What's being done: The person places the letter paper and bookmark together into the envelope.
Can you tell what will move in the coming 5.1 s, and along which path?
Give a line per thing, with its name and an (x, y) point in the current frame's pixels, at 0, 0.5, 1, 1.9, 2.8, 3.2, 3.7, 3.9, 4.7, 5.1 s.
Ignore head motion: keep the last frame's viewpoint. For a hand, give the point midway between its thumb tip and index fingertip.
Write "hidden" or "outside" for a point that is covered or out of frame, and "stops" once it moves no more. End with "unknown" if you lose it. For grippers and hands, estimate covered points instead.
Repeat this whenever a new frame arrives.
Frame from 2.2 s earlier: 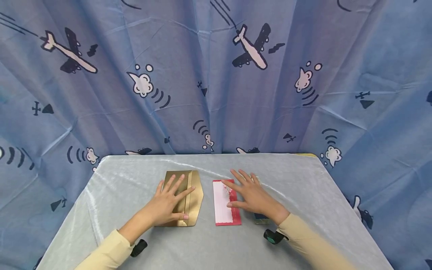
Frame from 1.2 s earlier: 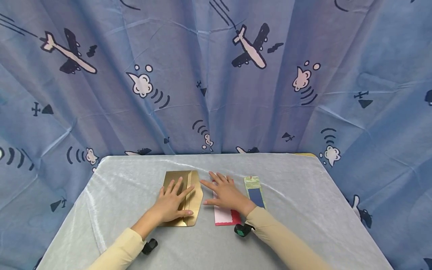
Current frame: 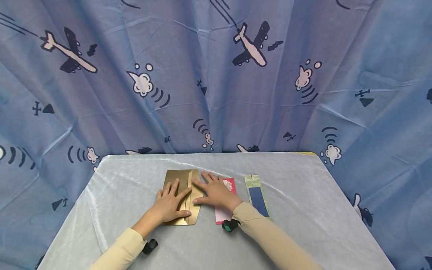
right hand: (200, 190) (198, 191) (198, 192) (198, 193) (198, 193) (198, 193) (199, 193) (198, 193) (202, 185) (212, 182)

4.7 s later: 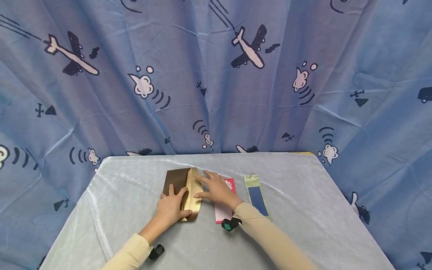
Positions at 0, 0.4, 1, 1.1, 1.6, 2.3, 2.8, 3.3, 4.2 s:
red and white letter paper: (225, 207) (225, 207) (225, 207) (225, 207) (226, 198) (227, 199) (228, 200) (229, 200) (227, 193)
right hand: (202, 185) (212, 182) (234, 187) (235, 190) (235, 193) (237, 193) (237, 193) (237, 192) (233, 185)

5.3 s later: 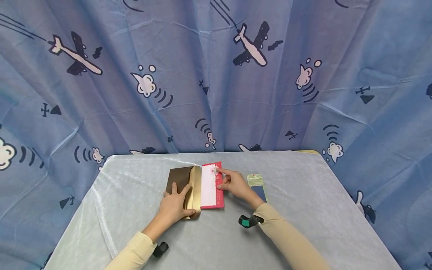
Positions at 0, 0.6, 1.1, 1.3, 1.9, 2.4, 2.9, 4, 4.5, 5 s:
red and white letter paper: (212, 186) (206, 185) (202, 187) (201, 187) (199, 187) stops
right hand: (224, 178) (218, 177) (214, 180) (213, 180) (212, 180) (212, 179) (211, 180) (208, 180) stops

